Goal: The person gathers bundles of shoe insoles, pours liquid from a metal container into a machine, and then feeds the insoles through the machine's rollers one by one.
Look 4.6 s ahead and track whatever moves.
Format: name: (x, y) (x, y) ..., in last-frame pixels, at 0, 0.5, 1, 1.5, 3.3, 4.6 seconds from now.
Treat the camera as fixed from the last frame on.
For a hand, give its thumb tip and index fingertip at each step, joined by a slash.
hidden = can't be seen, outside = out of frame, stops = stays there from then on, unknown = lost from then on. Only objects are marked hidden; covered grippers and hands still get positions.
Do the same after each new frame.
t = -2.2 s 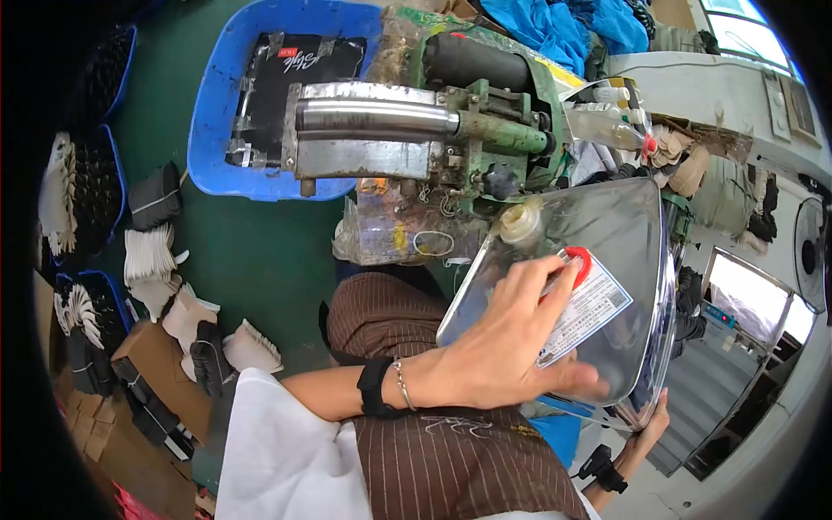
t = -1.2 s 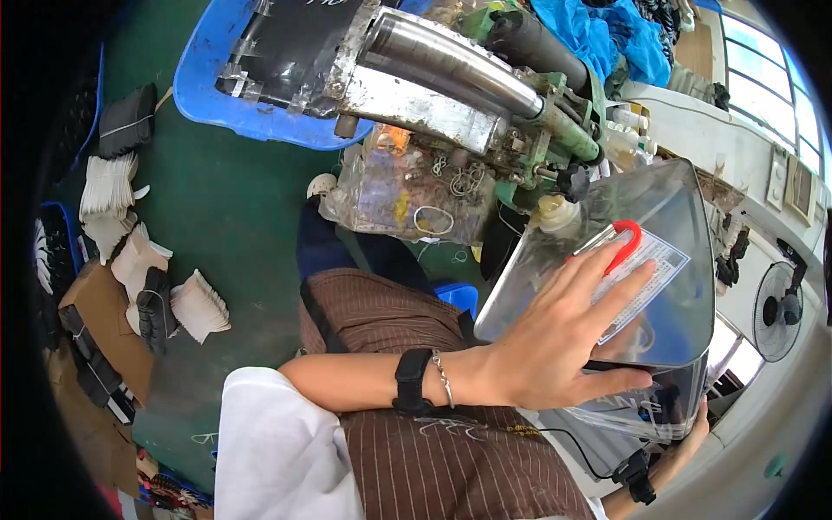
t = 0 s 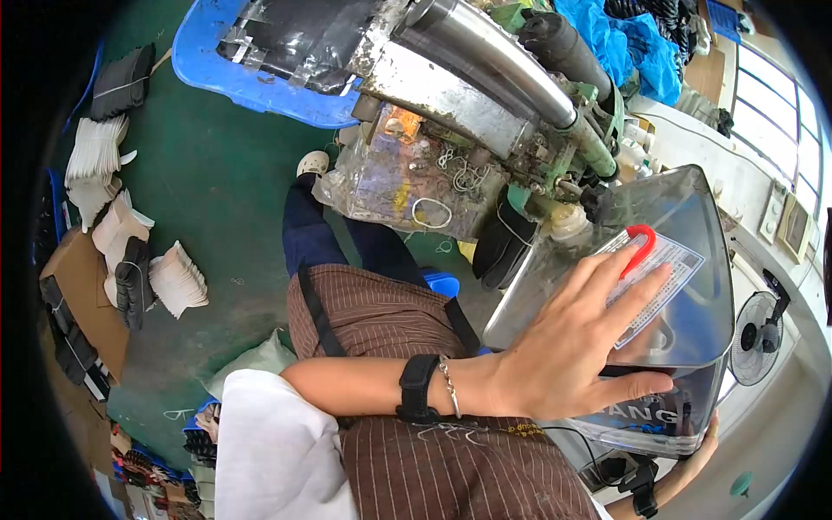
metal can with red handle: (624, 299) (625, 297) (626, 294) (619, 292) (608, 287) (625, 287)
left hand: (658, 392)/(667, 259) (658, 392)/(663, 260) (656, 394)/(660, 259) (657, 394)/(659, 256) (648, 383)/(639, 250) (652, 379)/(644, 243)

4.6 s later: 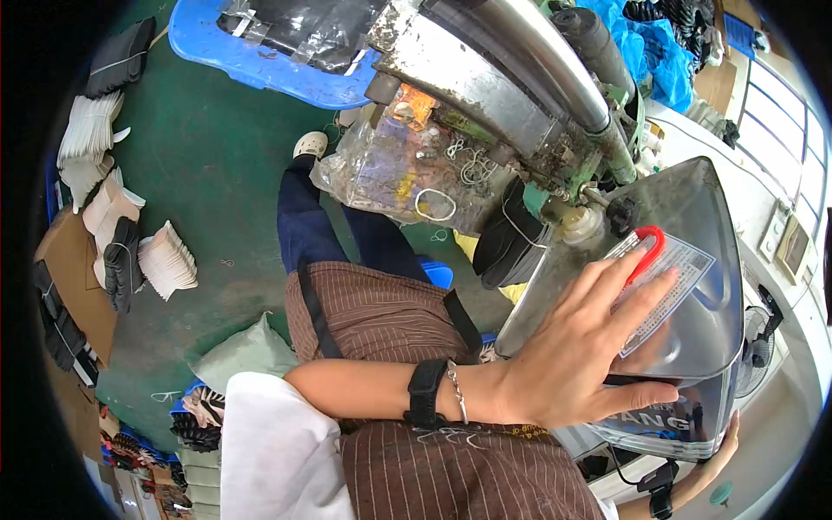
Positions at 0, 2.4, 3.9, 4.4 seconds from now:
metal can with red handle: (634, 299) (641, 302) (543, 327) (477, 324)
left hand: (664, 404)/(671, 266) (667, 410)/(665, 268) (553, 419)/(590, 333) (535, 352)/(546, 328)

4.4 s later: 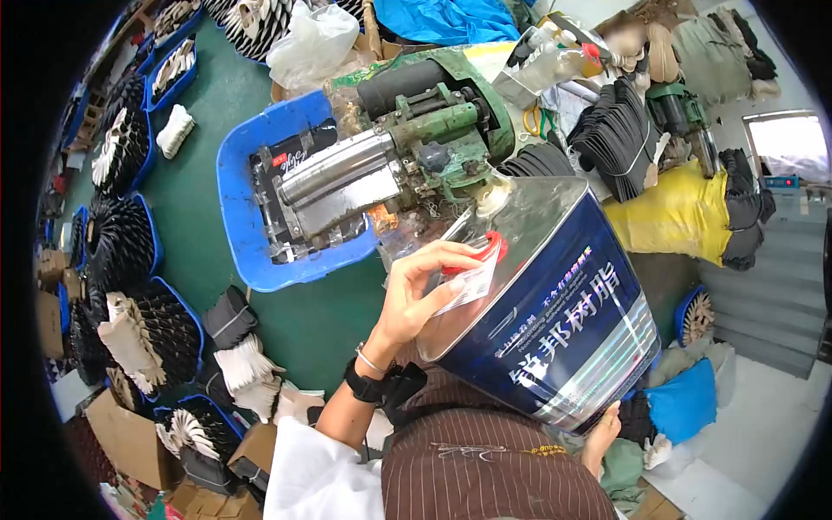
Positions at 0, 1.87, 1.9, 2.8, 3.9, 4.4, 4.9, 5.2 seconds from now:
metal can with red handle: (546, 302) (477, 298) (477, 298) (508, 329) (552, 269) stops
string-tied bundle of black insoles: (536, 162) (536, 162) (536, 162) (536, 162) (536, 162) (544, 199) (537, 196) (544, 195)
left hand: (462, 291)/(476, 267) (515, 313)/(497, 312) (517, 313)/(500, 311) (543, 325)/(530, 326) (560, 301)/(556, 289) (543, 255)/(524, 240) (528, 180)/(486, 194) (532, 186)/(508, 165)
right hand: (619, 402)/(597, 402) (510, 337)/(496, 349) (509, 336)/(496, 348) (520, 341)/(513, 344) (554, 384)/(550, 385) (559, 195)/(575, 165) (543, 181)/(560, 149) (541, 187)/(559, 151)

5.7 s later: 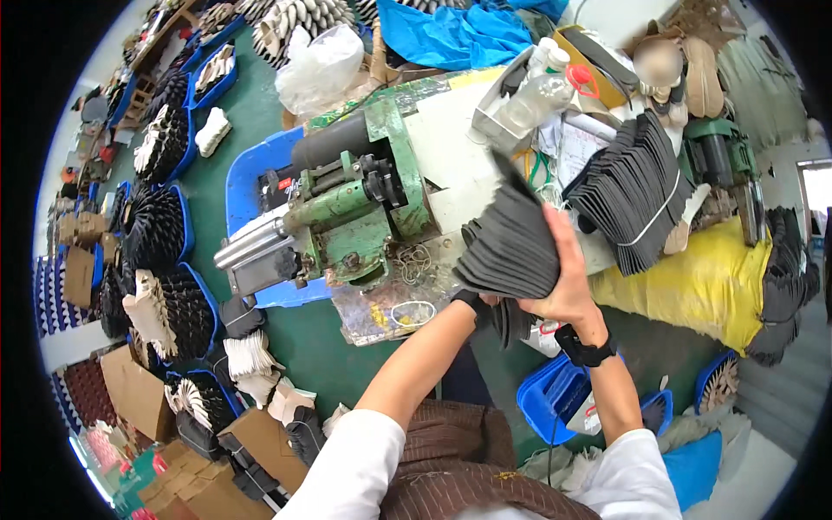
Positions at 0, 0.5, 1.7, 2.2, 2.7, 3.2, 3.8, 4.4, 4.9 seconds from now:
string-tied bundle of black insoles: (501, 312) (490, 280) stops
stack of black insoles: (510, 240) (590, 261) (299, 410) (220, 373) (202, 345) (201, 331) (208, 348) (214, 348) (198, 332)
single dark gray insole: hidden hidden (545, 204) (527, 200) stops
single black insole: hidden hidden hidden hidden hidden hidden (273, 311) (217, 259) hidden
left hand: (521, 265)/(529, 238) (584, 388)/(507, 247) (278, 441)/(262, 390) (235, 396)/(196, 363) (189, 358)/(179, 332) (219, 356)/(187, 326) (184, 351)/(196, 333) (219, 372)/(196, 332) (225, 366)/(201, 332)
right hand: (520, 287)/(552, 203) (576, 363)/(673, 258) (568, 232)/(576, 223) (246, 406)/(246, 360) (359, 319)/(371, 288) (214, 368)/(221, 338) (295, 314)/(300, 294) (232, 364)/(239, 334) (242, 374)/(248, 347)

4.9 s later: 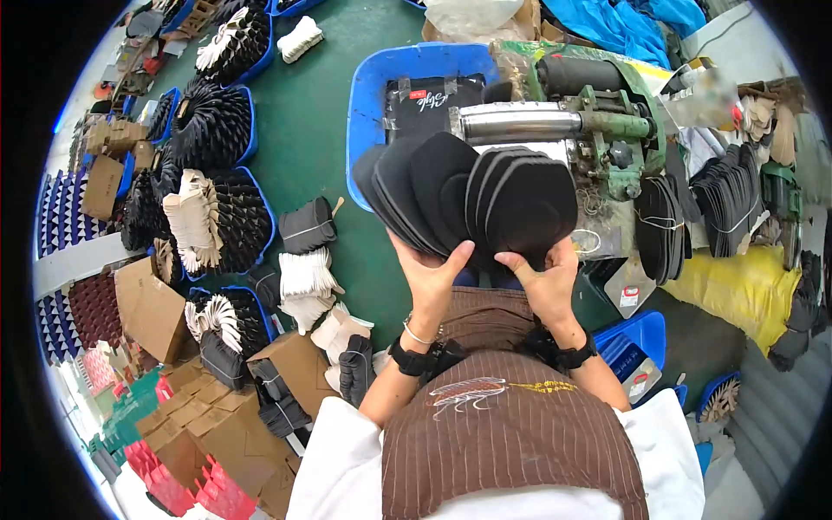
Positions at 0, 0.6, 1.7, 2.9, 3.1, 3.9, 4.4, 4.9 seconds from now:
stack of black insoles: (416, 195) (402, 223) (400, 238) (410, 224) (408, 233) (453, 214) (434, 218) (462, 220)
small fanned bunch of black insoles: (523, 208) (554, 220) (535, 177) (548, 192) (555, 189) hidden hidden hidden
single black insole: hidden hidden hidden hidden hidden hidden (540, 189) (524, 139)
left hand: (470, 242)/(406, 199) (371, 227)/(386, 206) (354, 257)/(425, 206) (384, 239)/(423, 202) (389, 255)/(420, 216) (468, 240)/(449, 210) (433, 232)/(441, 210) (467, 238)/(459, 212)
right hand: (502, 254)/(524, 221) (550, 248)/(563, 224) (529, 207)/(529, 195) (545, 217)/(555, 196) (545, 223)/(557, 198) (482, 235)/(489, 205) (534, 207)/(541, 184) (513, 203)/(510, 209)

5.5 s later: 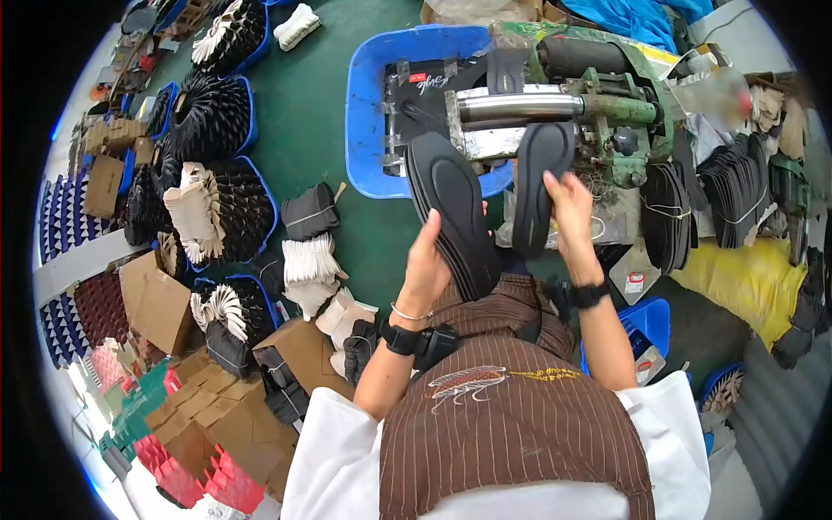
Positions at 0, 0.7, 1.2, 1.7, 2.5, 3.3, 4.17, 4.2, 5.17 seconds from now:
string-tied bundle of black insoles: (667, 216) (667, 216) (667, 216) (667, 216) (672, 196) (664, 189) (661, 197) stops
single black insole: (541, 186) (508, 70) hidden hidden hidden hidden hidden hidden hidden
single black insole: hidden (535, 194) (521, 144) hidden hidden hidden hidden hidden hidden
stack of black insoles: hidden hidden hidden hidden (663, 252) (718, 249) (535, 205) (521, 201) (430, 216)
single black insole: hidden hidden hidden hidden hidden hidden (614, 201) (602, 201) (498, 108)
left hand: (452, 215)/(469, 200) (447, 207)/(471, 196) (428, 199)/(463, 190) (445, 197)/(472, 194) (616, 242)/(600, 219) (651, 192)/(632, 180) (585, 251)/(556, 217) (567, 249)/(540, 217) (449, 244)/(441, 214)
right hand: (538, 179)/(542, 192) (534, 182)/(534, 193) (515, 184)/(517, 192) (481, 211)/(486, 221) (656, 225)/(677, 214) (725, 267)/(731, 248) (588, 269)/(607, 233) (577, 266)/(595, 233) (481, 218)/(483, 224)

